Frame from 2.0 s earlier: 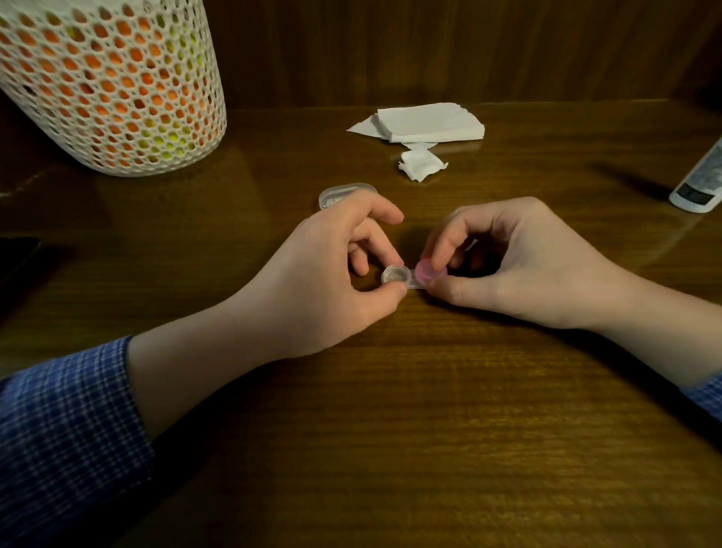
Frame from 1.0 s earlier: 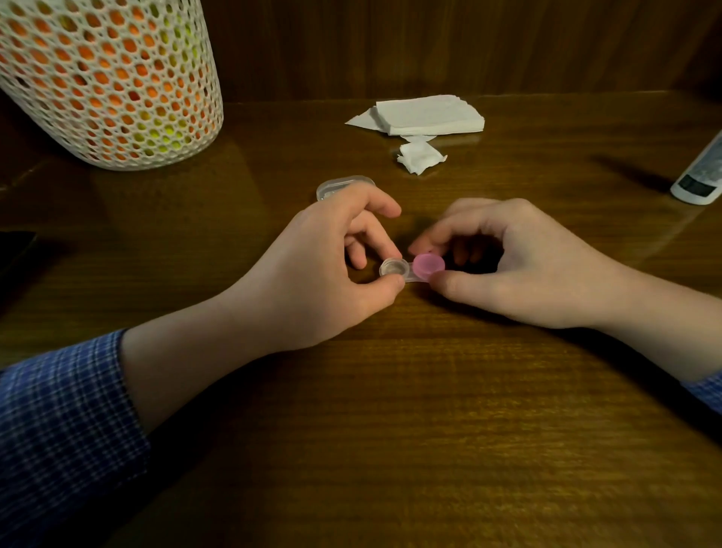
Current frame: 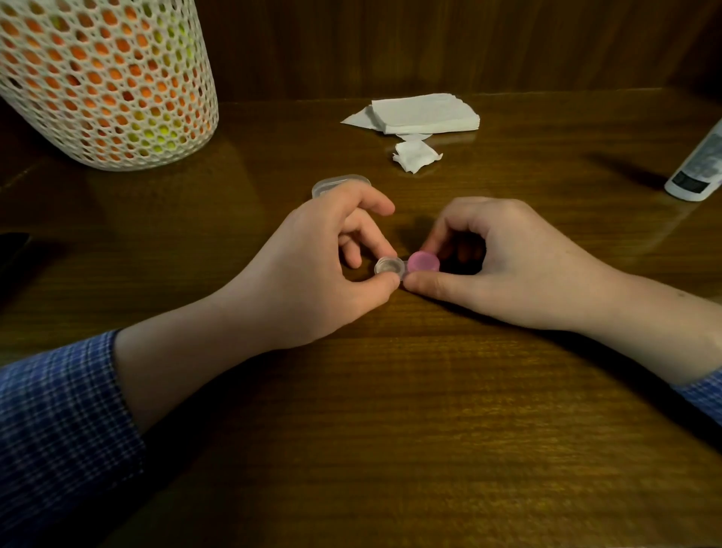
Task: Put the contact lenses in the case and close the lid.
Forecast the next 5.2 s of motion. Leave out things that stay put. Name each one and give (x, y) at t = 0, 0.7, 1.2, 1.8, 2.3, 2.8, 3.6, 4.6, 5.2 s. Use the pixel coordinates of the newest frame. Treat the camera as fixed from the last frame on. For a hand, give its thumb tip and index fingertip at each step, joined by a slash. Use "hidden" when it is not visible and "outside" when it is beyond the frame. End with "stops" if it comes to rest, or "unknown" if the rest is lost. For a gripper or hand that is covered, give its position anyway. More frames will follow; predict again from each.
pink lens case cap: (423, 263) (423, 263) (423, 264) (422, 264) (423, 264) (422, 263) (422, 264) (418, 263) (393, 258)
left hand: (405, 279)/(401, 207) (404, 277)/(400, 208) (406, 278)/(400, 207) (406, 278)/(401, 206) (406, 278)/(399, 213) (404, 279)/(400, 220) (399, 280)/(396, 223) (404, 299)/(404, 210) (396, 286)/(389, 211)
right hand: (403, 279)/(418, 265) (407, 284)/(415, 264) (412, 277)/(403, 263) (412, 276)/(398, 262) (408, 277)/(394, 253) (403, 283)/(417, 269) (408, 280)/(409, 270) (412, 279)/(397, 244) (402, 292)/(389, 213)

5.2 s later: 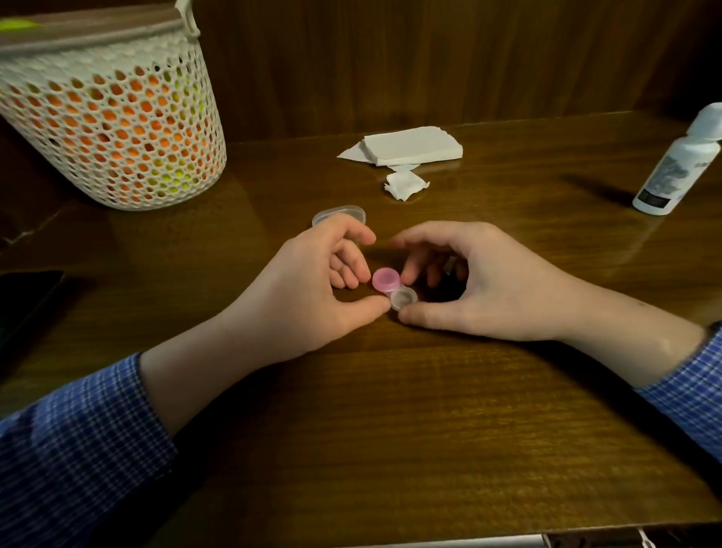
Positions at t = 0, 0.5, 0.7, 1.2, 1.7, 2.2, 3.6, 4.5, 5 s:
pink lens case cap: (386, 279) (376, 287) stops
pink lens case cap: hidden (471, 236) (471, 236) (469, 236) (427, 246) (400, 282) stops
left hand: (389, 304)/(381, 238) (391, 298)/(390, 260) (392, 303)/(391, 264) (387, 303)/(391, 270) (389, 300)/(394, 286) (388, 300)/(393, 284) stops
right hand: (394, 309)/(380, 239) (420, 271)/(404, 211) (468, 225)/(469, 176) (459, 241)/(440, 218) (422, 258)/(423, 243) (401, 292)/(404, 288) (398, 301)/(398, 288) (399, 297)/(387, 280) (397, 297)/(380, 272)

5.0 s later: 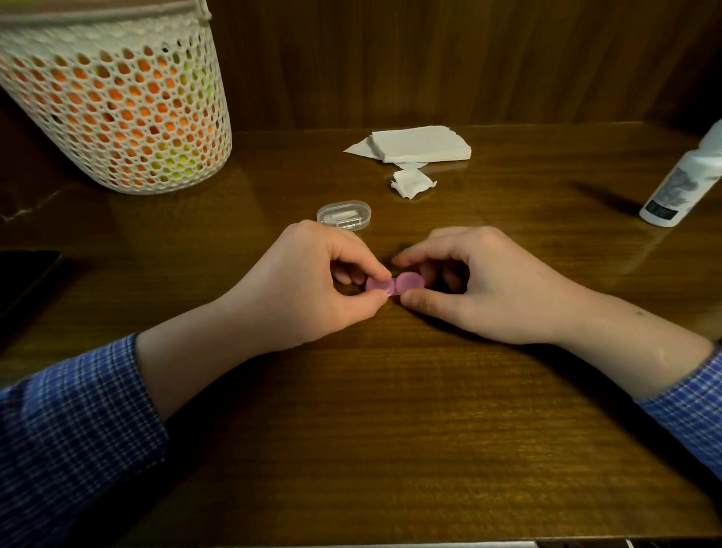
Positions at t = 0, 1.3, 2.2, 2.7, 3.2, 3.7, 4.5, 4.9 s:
left hand: (385, 295)/(398, 278) (388, 291)/(398, 277) (387, 292)/(396, 277) (387, 292)/(396, 277) (388, 290)/(399, 278) (391, 291)/(400, 278) (332, 216)/(330, 180) (347, 237)/(348, 199)
right hand: (400, 295)/(383, 269) (390, 301)/(401, 282) (401, 292)/(386, 278) (399, 297)/(382, 275) (393, 296)/(388, 285) (391, 296)/(392, 287) (378, 212)/(366, 186) (351, 234)/(338, 214)

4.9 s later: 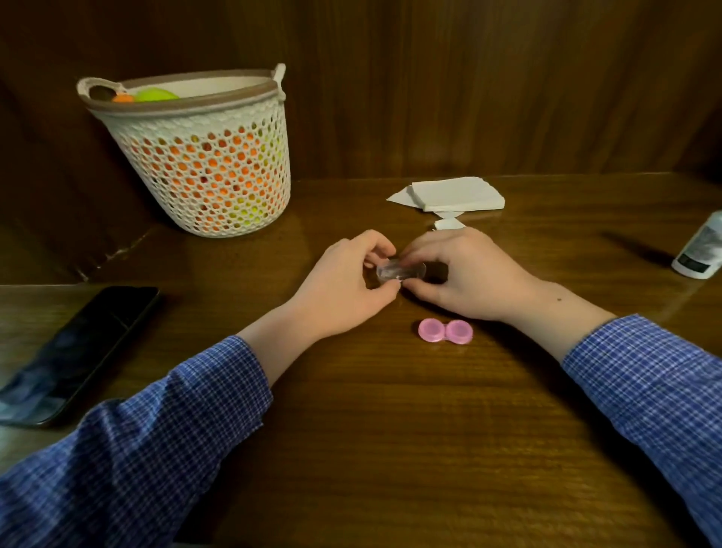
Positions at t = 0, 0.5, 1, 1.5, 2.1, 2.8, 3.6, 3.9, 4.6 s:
contact lens case base: (446, 333) (446, 333) (446, 333) (446, 333) (446, 330) (417, 300) (415, 300) (416, 293) (416, 293)
pink lens case cap: (432, 330) (432, 330) (432, 330) (432, 330) (432, 327) (405, 299) (402, 297) (404, 291) hidden
pink lens case cap: (459, 331) (459, 331) (459, 331) (459, 331) (460, 325) (424, 298) (427, 298) (427, 292) hidden
clear plastic hinged box: (400, 270) (403, 277) (404, 280) (410, 285) (409, 287) (411, 289) (413, 293) (414, 290) (409, 284)
left hand: (397, 282)/(397, 249) (402, 280)/(394, 246) (400, 291)/(398, 232) (399, 309)/(405, 250) (401, 314)/(409, 256) (408, 315)/(409, 253) (408, 311)/(410, 275) (410, 304)/(417, 281) (403, 283)/(415, 274)
right hand: (402, 280)/(389, 262) (403, 279)/(392, 271) (410, 274)/(400, 265) (428, 237)/(429, 229) (458, 335)/(448, 322) (428, 297)/(411, 289) (438, 296)/(420, 285) (432, 294)/(417, 286) (427, 291)/(409, 281)

